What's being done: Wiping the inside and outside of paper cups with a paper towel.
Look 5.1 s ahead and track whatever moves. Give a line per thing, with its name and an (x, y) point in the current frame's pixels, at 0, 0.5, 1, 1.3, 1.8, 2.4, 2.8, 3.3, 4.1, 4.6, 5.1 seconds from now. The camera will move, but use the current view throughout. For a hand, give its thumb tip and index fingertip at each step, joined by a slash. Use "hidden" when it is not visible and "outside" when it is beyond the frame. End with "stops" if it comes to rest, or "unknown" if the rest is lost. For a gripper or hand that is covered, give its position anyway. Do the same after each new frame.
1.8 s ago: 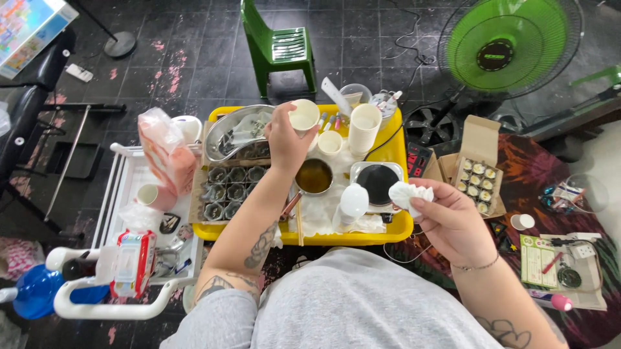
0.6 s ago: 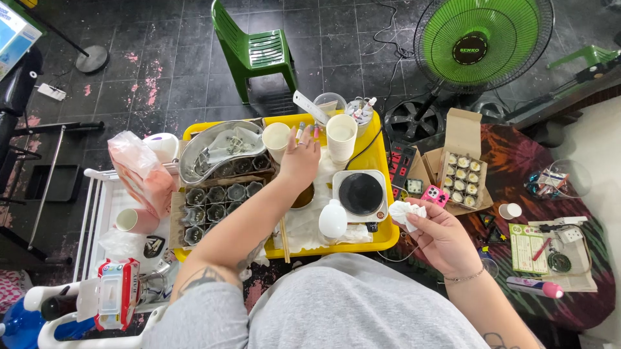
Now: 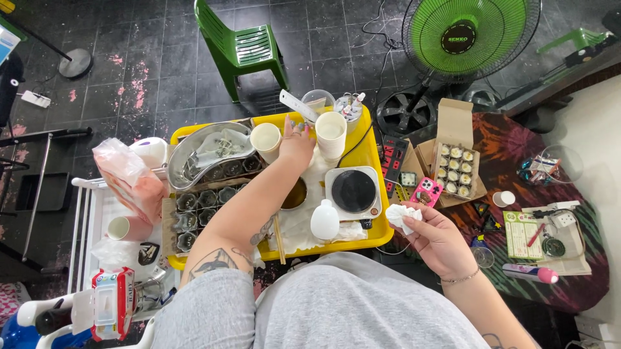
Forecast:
crumpled white paper towel: (402, 216) (399, 213) (410, 185) (350, 187) (366, 204) hidden hidden hidden hidden (402, 194) (365, 215)
white paper cup: hidden hidden (332, 161) (331, 192) (285, 174) (326, 176) (326, 178) (326, 180) (314, 172) (287, 204) (292, 236)
left hand: (305, 149)/(309, 139) (305, 148)/(306, 130) (331, 183)/(325, 136) (338, 211)/(336, 161) (291, 188)/(277, 157) (325, 190)/(341, 186) (324, 194)/(337, 190) (321, 198)/(334, 182) (321, 189)/(317, 166) (305, 218)/(244, 170) (315, 254)/(273, 209)
right hand: (411, 216)/(404, 204) (407, 214)/(399, 202) (412, 198)/(416, 182) (346, 218)/(336, 205) (363, 214)/(354, 190) (318, 238)/(325, 205) (319, 238)/(328, 214) (319, 236)/(326, 210) (317, 242)/(325, 192) (399, 205)/(406, 185) (323, 245)/(300, 235)

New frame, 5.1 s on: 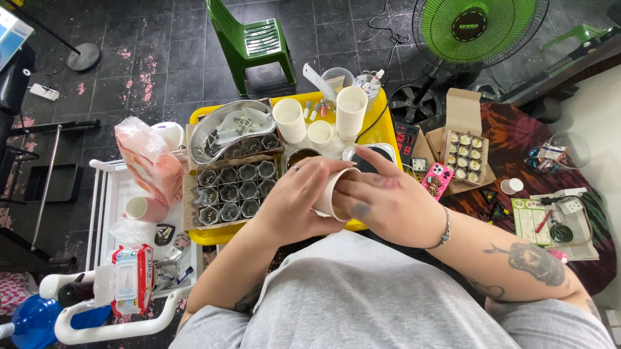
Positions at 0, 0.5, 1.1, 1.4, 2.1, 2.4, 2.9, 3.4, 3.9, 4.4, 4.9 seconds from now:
crumpled white paper towel: (395, 185) (351, 207) (347, 152) (360, 200) (368, 182) (370, 178) (380, 197) (369, 196) (358, 178) hidden hidden
white paper cup: (335, 194) (337, 182) (330, 174) (335, 178) (338, 196) (344, 205) (351, 202) (350, 192) (328, 194) (314, 180) (323, 173)
left hand: (348, 220)/(325, 161) (350, 202)/(318, 158) (344, 191)/(325, 153) (357, 202)/(326, 170) (335, 201)/(337, 164) (326, 187)/(350, 176) (337, 184)/(355, 175) (368, 212)/(343, 171) (300, 168)/(323, 164) (339, 206)/(310, 175) (334, 194)/(320, 164)
right hand: (357, 212)/(335, 200) (348, 208)/(337, 192) (339, 225)/(329, 187) (363, 208)/(337, 182) (359, 265)/(339, 202) (368, 243)/(346, 221) (405, 203)/(393, 202) (375, 208)/(356, 191) (354, 209)/(332, 205) (334, 191)/(323, 185) (346, 188)/(340, 175)

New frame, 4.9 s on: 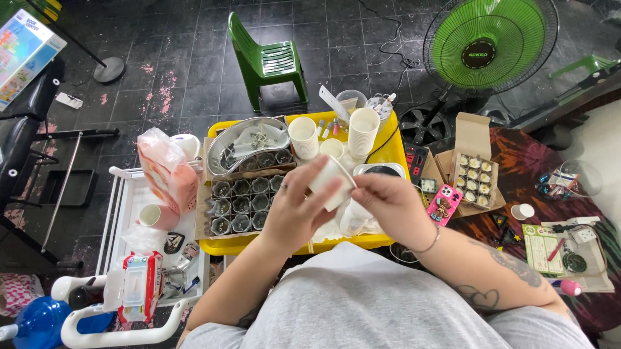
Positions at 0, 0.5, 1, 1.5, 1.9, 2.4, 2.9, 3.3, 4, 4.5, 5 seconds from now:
crumpled white paper towel: hidden hidden (356, 198) (347, 197) (345, 189) (337, 211) (359, 169) (362, 196) (455, 188) (539, 183) (554, 192)
white paper cup: (332, 183) (339, 184) (358, 226) (344, 195) (359, 222) (349, 190) (362, 202) (347, 198) (300, 118) (309, 124) (309, 124)
left hand: (342, 204)/(330, 174) (348, 208)/(325, 159) (346, 231)/(336, 217) (339, 201)/(339, 202) (370, 259)/(360, 245) (332, 199)/(335, 195) (353, 233)/(348, 222) (361, 230)/(363, 213) (311, 132)/(307, 128) (336, 142)/(327, 127) (335, 150)/(332, 138)
right hand: (353, 200)/(348, 187) (362, 204)/(354, 188) (367, 220)/(347, 201) (355, 208)/(346, 189) (362, 184)/(337, 192) (351, 212)/(344, 189) (371, 175)/(343, 180) (366, 209)/(354, 190) (471, 180)/(443, 182) (561, 174)/(537, 173) (576, 184)/(553, 185)

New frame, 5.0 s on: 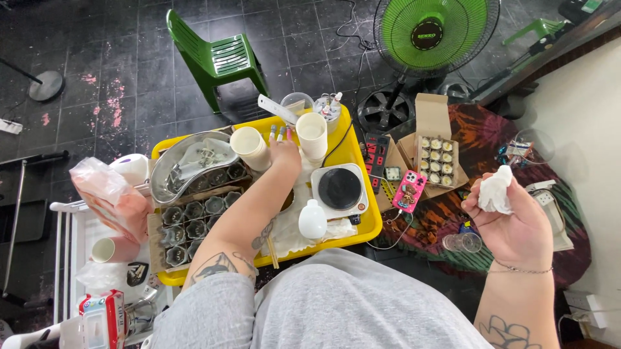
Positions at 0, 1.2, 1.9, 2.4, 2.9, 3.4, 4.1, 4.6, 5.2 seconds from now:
crumpled white paper towel: (496, 191) hidden hidden hidden hidden hidden (347, 215) hidden hidden
white paper cup: hidden (299, 175) (289, 168) (282, 181) (294, 191) (295, 190) (290, 206) (289, 228) (290, 223)
white spray bottle: (312, 220) (316, 209) (305, 221) (302, 241) (300, 237) (304, 230) (292, 241) stops
left hand: (291, 156)/(287, 143) (298, 195)/(313, 193) (289, 183)/(297, 176) (281, 199)/(280, 187) (288, 206)/(296, 208) (296, 208)/(293, 205) (299, 222)/(242, 180) (302, 248)/(282, 213) (307, 246)/(283, 203)
right hand: (516, 182)/(494, 184) (309, 243)/(322, 197) (301, 240)/(310, 196) (304, 254)/(296, 212) (299, 249)/(298, 227) (300, 246)/(304, 207) (353, 210)/(365, 194) (312, 244)/(298, 238) (298, 252)/(290, 250)

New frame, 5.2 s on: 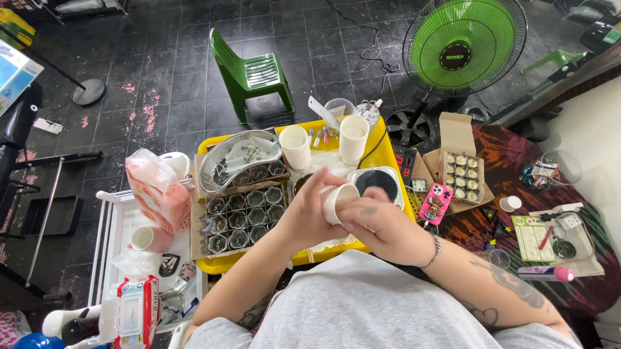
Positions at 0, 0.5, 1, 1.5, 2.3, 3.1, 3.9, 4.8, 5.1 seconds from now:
crumpled white paper towel: hidden hidden hidden (335, 218) (318, 222) hidden (333, 211) hidden hidden
white paper cup: (339, 204) (336, 202) (337, 219) (310, 217) (299, 209) (300, 212) (305, 205) (303, 206) (325, 203)
left hand: (353, 227)/(340, 179) (350, 227)/(319, 156) (349, 248)/(327, 174) (314, 249)/(317, 199) (315, 231)/(304, 197) (303, 209)/(308, 197) (315, 231)/(312, 214) (300, 200)/(310, 192) (340, 225)/(323, 183)
right hand: (348, 229)/(340, 227) (342, 254)/(338, 204) (360, 269)/(342, 240) (371, 217)/(351, 208) (320, 229)/(305, 213) (318, 243)/(306, 234) (338, 206)/(321, 195) (331, 229)/(317, 226) (343, 215)/(344, 203)

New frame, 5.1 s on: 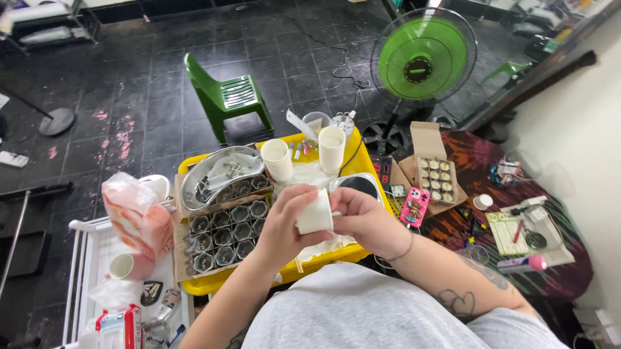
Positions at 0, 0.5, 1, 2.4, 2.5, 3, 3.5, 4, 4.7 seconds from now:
crumpled white paper towel: hidden (385, 182) (328, 230) (326, 224) hidden hidden hidden hidden hidden
white paper cup: (314, 211) (312, 216) (332, 214) (328, 209) (326, 213) (328, 220) (328, 205) (318, 208) (324, 217)
left hand: (329, 233)/(311, 192) (275, 202)/(309, 186) (313, 212)/(332, 190) (312, 208)/(327, 188) (318, 205)/(330, 192) (319, 198)/(339, 210) (340, 220)/(323, 189) (306, 196)/(318, 191) (302, 195)/(317, 198)
right hand: (332, 222)/(332, 210) (407, 187)/(412, 177) (352, 247)/(355, 253) (349, 229)/(349, 225) (349, 241)/(328, 238) (354, 236)/(334, 244) (348, 225)/(355, 182) (331, 240)/(331, 225) (341, 242)/(329, 239)

